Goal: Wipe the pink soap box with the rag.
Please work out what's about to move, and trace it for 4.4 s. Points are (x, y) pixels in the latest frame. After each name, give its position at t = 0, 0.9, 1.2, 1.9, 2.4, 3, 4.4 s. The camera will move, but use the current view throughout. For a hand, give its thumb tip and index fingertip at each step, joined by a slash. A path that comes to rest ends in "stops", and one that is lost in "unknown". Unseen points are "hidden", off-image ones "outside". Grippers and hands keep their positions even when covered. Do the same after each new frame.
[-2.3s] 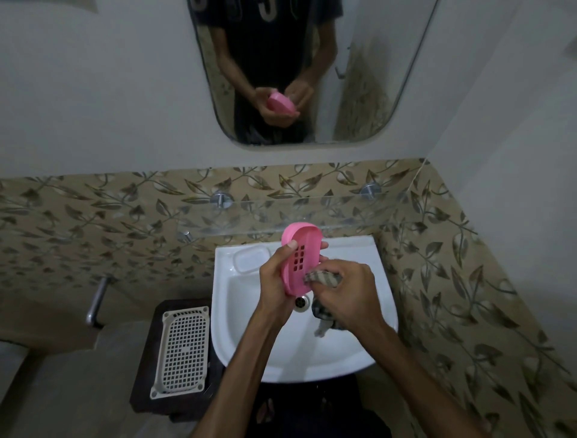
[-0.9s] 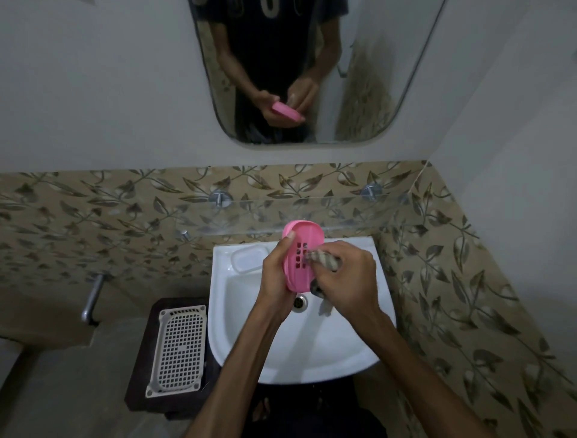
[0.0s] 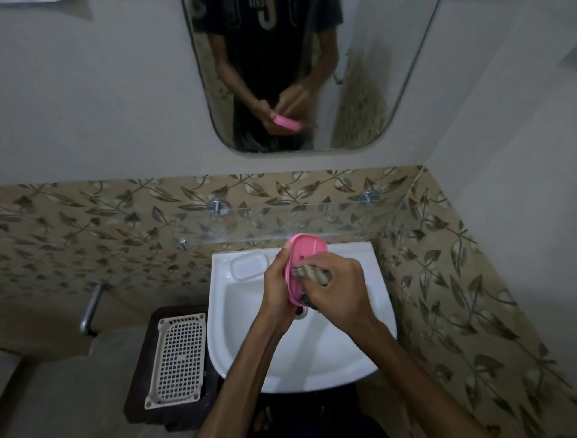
checkered rag: (310, 277) (319, 259) (308, 255) (307, 286) (308, 299) (315, 307) (322, 296)
left hand: (290, 244)/(315, 253) (292, 242)/(312, 245) (289, 242)/(309, 242) (281, 245)/(312, 251) (282, 237)/(307, 239) (281, 243)/(309, 243) (289, 241)/(311, 241)
right hand: (302, 270)/(303, 255) (308, 250)/(317, 237) (300, 247)/(307, 228) (296, 285)/(293, 265) (302, 289)/(297, 280) (298, 293)/(293, 282) (315, 296)/(307, 283)

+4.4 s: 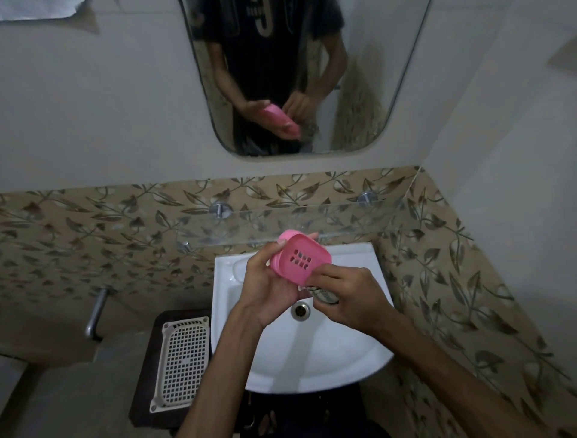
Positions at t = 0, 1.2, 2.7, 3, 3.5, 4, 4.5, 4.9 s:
checkered rag: (323, 294) (317, 284) (310, 314) (308, 300) (312, 306) (305, 291) (313, 272) (317, 267)
left hand: (289, 241)/(311, 241) (295, 248)/(316, 239) (306, 261)/(315, 246) (301, 250)/(310, 256) (300, 251)/(315, 255) (296, 244)/(314, 250) (300, 246)/(315, 252) (301, 247)/(317, 249)
right hand: (316, 295)/(308, 282) (308, 265)/(309, 257) (292, 289)/(293, 287) (301, 303)/(296, 296) (300, 292)/(294, 286) (295, 277)/(290, 269) (301, 257)/(302, 249) (311, 241)/(315, 236)

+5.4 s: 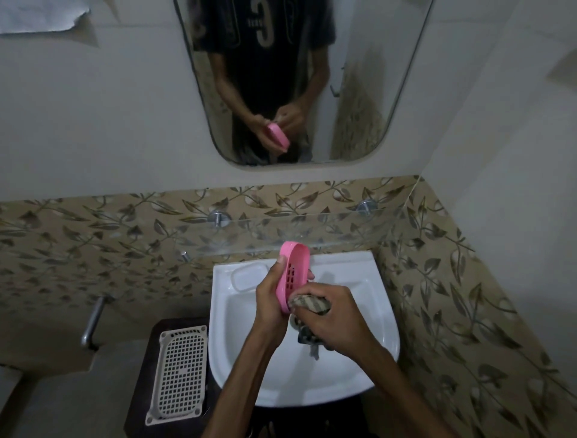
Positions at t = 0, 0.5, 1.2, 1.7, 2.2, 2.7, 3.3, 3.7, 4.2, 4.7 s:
pink soap box: (293, 275) (289, 276) (291, 281) (291, 285) (288, 294) (289, 295) (288, 298) (286, 302) (296, 299) (288, 282)
checkered rag: (309, 315) (317, 313) (307, 300) (304, 302) (321, 284) (313, 303) (307, 294) (307, 316) (314, 314) (302, 297)
left hand: (285, 257)/(307, 266) (292, 252)/(294, 255) (286, 250)/(305, 263) (292, 265)/(301, 270) (296, 267)/(302, 257) (288, 261)/(306, 270) (288, 258)/(302, 283) (287, 261)/(294, 287) (291, 261)/(303, 274) (290, 254)/(301, 264)
right hand: (297, 304)/(289, 298) (304, 300)/(304, 289) (295, 293)/(288, 279) (293, 291)/(287, 279) (304, 261)/(304, 256) (299, 283)/(298, 275) (292, 281)/(291, 272) (284, 298)/(282, 290) (301, 283)/(301, 277) (288, 288)/(286, 273)

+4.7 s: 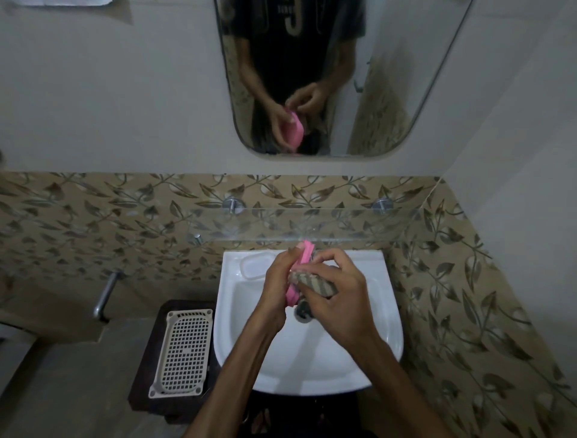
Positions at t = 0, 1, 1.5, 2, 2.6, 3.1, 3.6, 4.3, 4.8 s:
pink soap box: (298, 273) (299, 280) (297, 287) (298, 291) (291, 294) (292, 304) (300, 298) (303, 300) (298, 278)
checkered rag: (312, 288) (316, 293) (320, 291) (335, 281) (309, 310) (317, 306) (325, 294) (335, 290) (313, 306)
left hand: (303, 245)/(312, 256) (303, 251)/(316, 253) (307, 265)/(313, 254) (307, 264)/(309, 251) (295, 260)/(300, 285) (299, 263)/(306, 288) (301, 255)/(316, 280) (301, 270)/(303, 275) (292, 251)/(306, 253)
right hand: (299, 277)/(298, 263) (302, 281)/(303, 268) (304, 277)/(307, 267) (320, 258)/(320, 255) (291, 299)/(296, 285) (297, 293)/(299, 285) (308, 274)/(310, 270) (322, 268)/(327, 264) (301, 296)/(304, 288)

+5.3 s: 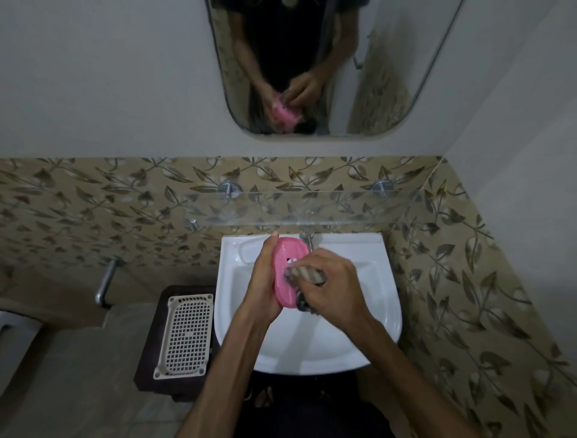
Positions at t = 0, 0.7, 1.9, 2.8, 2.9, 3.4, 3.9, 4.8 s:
pink soap box: (290, 271) (284, 250) (284, 245) (286, 226) (289, 226) (286, 231) (294, 247) (301, 237)
checkered rag: (306, 281) (312, 285) (304, 290) (304, 274) (308, 283) (306, 273) (331, 273) (327, 261)
left hand: (278, 232)/(310, 250) (273, 236)/(294, 235) (278, 239)/(289, 229) (283, 222)/(288, 208) (286, 224)/(289, 207) (275, 216)/(302, 215) (280, 235)/(304, 226) (298, 237)/(303, 213)
right hand: (292, 274)/(294, 263) (300, 274)/(299, 265) (294, 269)/(292, 265) (293, 255)/(292, 249) (296, 254)/(295, 247) (291, 266)/(292, 251) (325, 272)/(315, 258) (314, 251)/(316, 241)

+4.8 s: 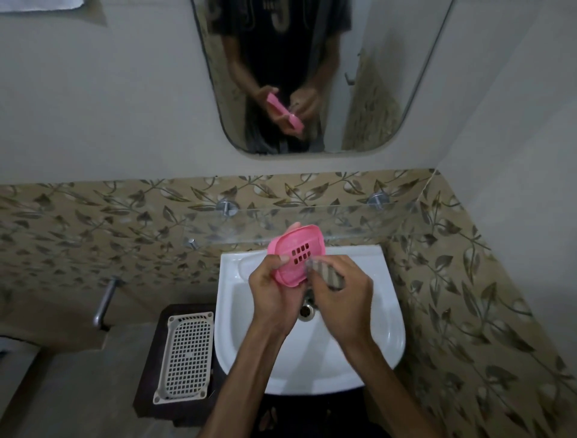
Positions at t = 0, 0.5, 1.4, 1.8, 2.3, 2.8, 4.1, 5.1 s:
pink soap box: (298, 255) (295, 256) (296, 262) (299, 266) (296, 257) (291, 251) (291, 248) (290, 257)
checkered rag: (325, 277) (317, 286) (306, 299) (322, 306) (322, 290) (319, 289) (317, 288) (316, 298)
left hand: (295, 255)/(299, 230) (295, 258)/(298, 231) (294, 265)/(311, 253) (296, 256)/(313, 257) (290, 248)/(305, 248) (287, 245)/(304, 240) (292, 253)/(299, 234) (289, 260)/(303, 249)
right hand: (311, 268)/(313, 258) (308, 272)/(309, 263) (292, 296)/(290, 281) (313, 304)/(306, 289) (311, 278)/(309, 270) (310, 274)/(309, 264) (306, 273)/(309, 264) (307, 277)/(306, 269)

